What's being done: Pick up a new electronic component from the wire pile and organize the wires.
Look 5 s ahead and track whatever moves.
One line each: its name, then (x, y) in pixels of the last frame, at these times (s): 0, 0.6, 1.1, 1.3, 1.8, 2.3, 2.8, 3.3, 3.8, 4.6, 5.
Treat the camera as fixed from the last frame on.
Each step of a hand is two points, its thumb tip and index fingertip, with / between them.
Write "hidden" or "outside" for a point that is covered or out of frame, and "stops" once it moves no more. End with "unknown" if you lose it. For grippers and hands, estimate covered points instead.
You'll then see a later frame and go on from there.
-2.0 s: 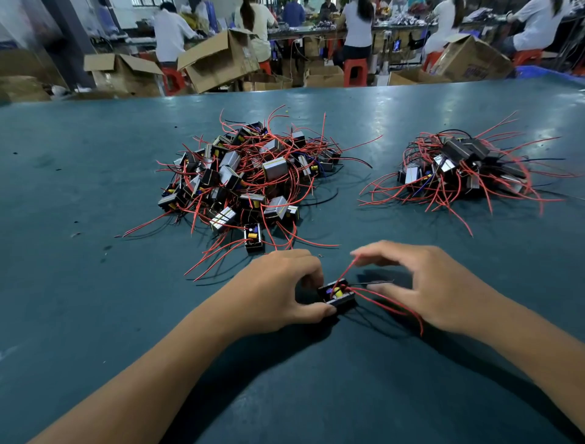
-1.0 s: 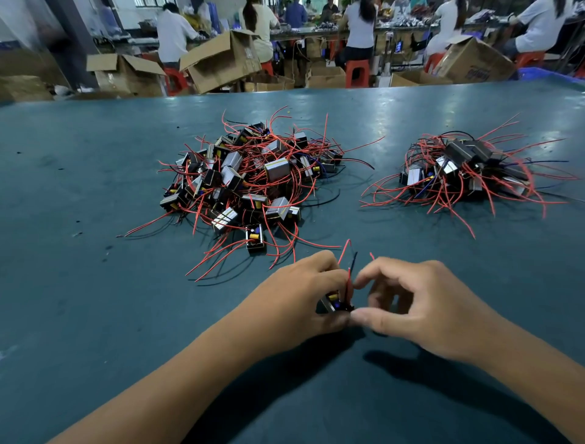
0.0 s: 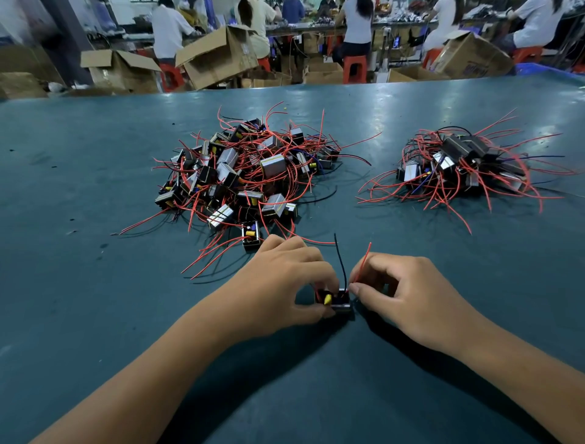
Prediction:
small black electronic module with red and black wires: (334, 301) (340, 301) (344, 306) (340, 306) (345, 305) (334, 283) (331, 286) (303, 294) (272, 282) (280, 287) (280, 287)
left hand: (337, 312)/(335, 293) (333, 315)/(321, 303) (334, 301)/(344, 293) (332, 298)/(349, 294) (345, 319)/(340, 296) (340, 298)/(341, 284) (333, 286)/(328, 293) (312, 289)/(307, 294) (266, 242)/(256, 241) (257, 223)/(245, 229) (252, 225)/(248, 220)
right hand: (351, 286)/(357, 293) (354, 284)/(366, 292) (355, 291)/(366, 298) (343, 300)/(365, 304) (357, 285)/(365, 290) (362, 269)/(357, 272) (359, 275)/(353, 276) (357, 277)/(352, 280) (366, 270)/(356, 267) (359, 274)/(351, 274) (358, 276)/(351, 274)

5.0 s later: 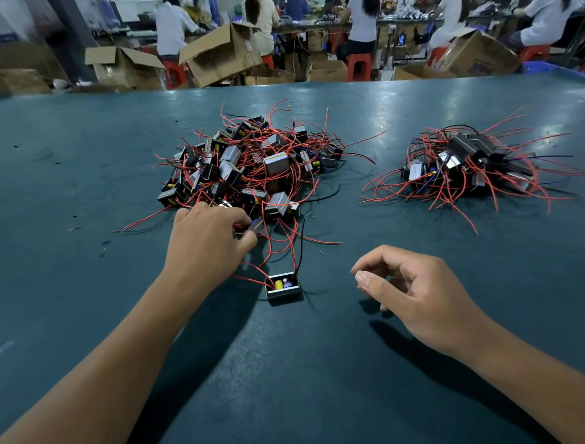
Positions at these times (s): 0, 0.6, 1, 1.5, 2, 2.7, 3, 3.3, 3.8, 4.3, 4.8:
small black electronic module with red and black wires: (250, 229) (376, 235) (389, 239) (388, 250) (379, 260) (368, 275) (366, 269) (372, 280) (374, 279) (371, 272) (372, 269)
left hand: (255, 223)/(251, 218) (373, 249)/(368, 230) (362, 243)/(364, 227) (276, 204)/(286, 206) (278, 210)/(288, 211) (362, 287)/(363, 258) (351, 279)/(358, 253) (365, 293)/(367, 268) (366, 293)/(368, 269) (362, 294)/(365, 260) (356, 276)/(354, 260)
right hand: (362, 276)/(354, 274) (373, 257)/(359, 248) (387, 234)/(370, 242) (387, 241)/(368, 230) (381, 262)/(369, 261) (363, 277)/(353, 270) (372, 274)/(356, 266) (368, 283)/(356, 283) (365, 282)/(359, 282) (380, 278)/(368, 271) (380, 272)/(370, 268)

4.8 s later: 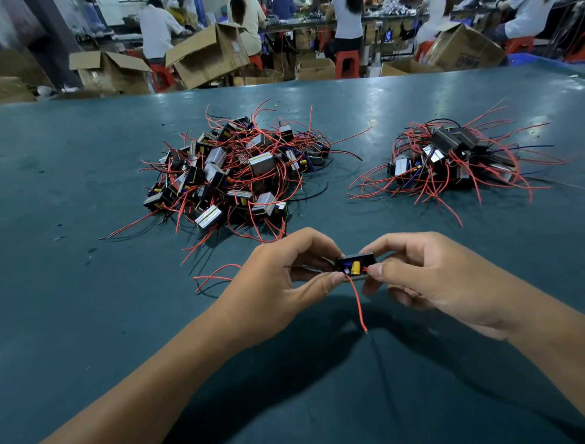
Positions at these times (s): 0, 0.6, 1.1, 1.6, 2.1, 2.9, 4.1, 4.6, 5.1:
small black electronic module with red and black wires: (271, 288) (271, 288) (271, 288) (271, 288) (271, 288) (269, 285) (272, 284) (286, 298) (295, 312)
small black electronic module with red and black wires: (356, 266) (358, 272) (364, 279) (369, 268) (380, 266) (367, 279) (366, 282) (369, 279) (377, 268)
left hand: (341, 274)/(339, 258) (345, 269)/(342, 263) (345, 272)/(348, 261) (358, 276)/(344, 279) (308, 235)/(304, 244) (284, 262)/(281, 264) (291, 273)/(293, 263) (297, 301)/(309, 280) (304, 315)/(308, 297)
right hand: (366, 269)/(356, 266) (354, 278)/(345, 271) (357, 278)/(355, 278) (362, 268)/(358, 270) (378, 265)/(373, 273) (361, 274)/(367, 272) (367, 289)/(357, 263) (373, 292)/(357, 266) (380, 282)/(365, 253)

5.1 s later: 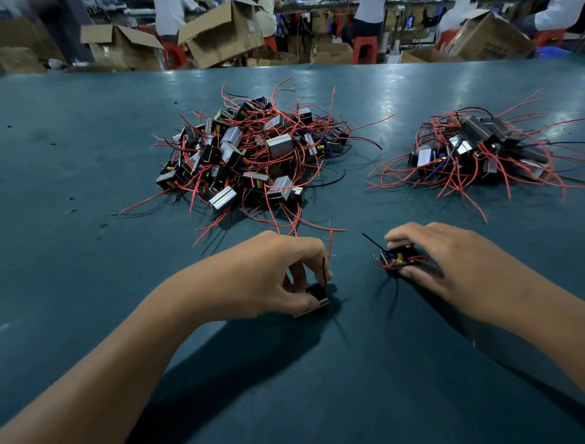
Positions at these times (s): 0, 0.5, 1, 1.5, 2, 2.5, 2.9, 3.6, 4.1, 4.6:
small black electronic module with red and black wires: (312, 299) (312, 301) (310, 295) (309, 297) (297, 288) stops
small black electronic module with red and black wires: (399, 259) (400, 260) (400, 260) (400, 260) (400, 260) (402, 257) (401, 259) (401, 266) (406, 280) (406, 282)
left hand: (321, 303)/(326, 284) (311, 300)/(333, 298) (312, 313)/(312, 277) (312, 314)/(317, 291) (298, 303)/(311, 284) (297, 296)/(303, 269) (309, 263)/(303, 259) (415, 353)/(413, 345) (379, 288)/(390, 297) (396, 326)/(401, 321)
right hand: (399, 274)/(385, 243) (427, 234)/(414, 226) (366, 301)/(356, 288) (393, 288)/(383, 279) (425, 239)/(413, 231) (392, 272)/(392, 261) (399, 284)/(392, 237) (392, 258)/(392, 265) (396, 264)/(396, 272) (392, 262)/(403, 270)

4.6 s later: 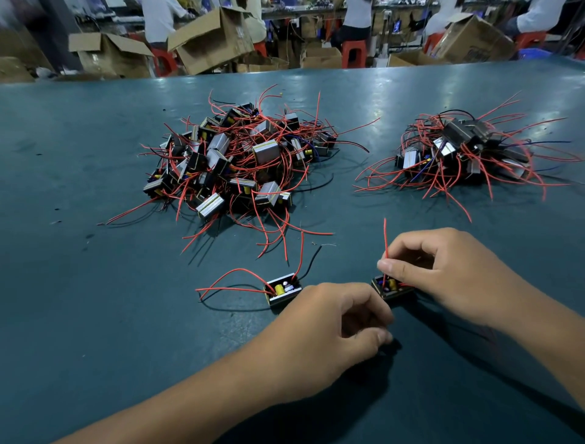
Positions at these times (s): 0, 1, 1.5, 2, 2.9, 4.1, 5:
left hand: (383, 331)/(387, 325) (259, 207)/(272, 199) (306, 257)/(310, 246) (327, 266)/(326, 266) (338, 261)/(338, 269) (347, 267)/(343, 273) (354, 251)/(341, 260)
right hand: (378, 265)/(389, 274) (370, 277)/(381, 263) (401, 266)/(388, 254) (356, 271)/(355, 273) (351, 254)/(350, 258) (353, 252)/(353, 259) (349, 272)/(350, 276)

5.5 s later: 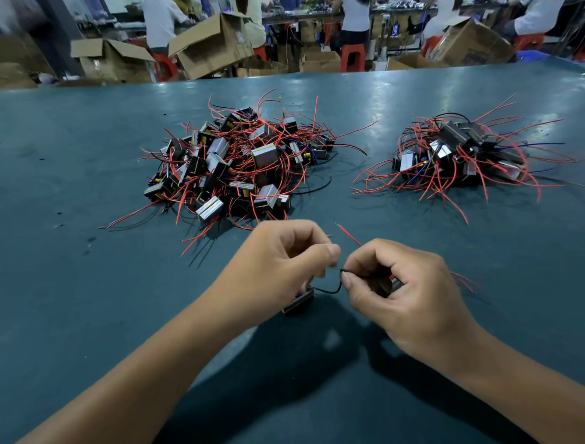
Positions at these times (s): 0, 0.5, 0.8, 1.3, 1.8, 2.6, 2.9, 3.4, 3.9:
left hand: (334, 253)/(330, 271) (330, 267)/(334, 264) (337, 267)/(330, 269) (333, 268)/(333, 275) (332, 263)/(340, 254) (332, 257)/(330, 263) (332, 267)/(339, 250) (331, 270)/(337, 260) (338, 273)/(332, 274)
right hand: (342, 278)/(348, 284) (341, 284)/(347, 290) (341, 284)/(346, 290) (350, 263)/(355, 273) (345, 276)/(350, 280) (346, 273)/(354, 280) (344, 273)/(351, 275) (343, 278)/(351, 286) (343, 287)/(346, 291)

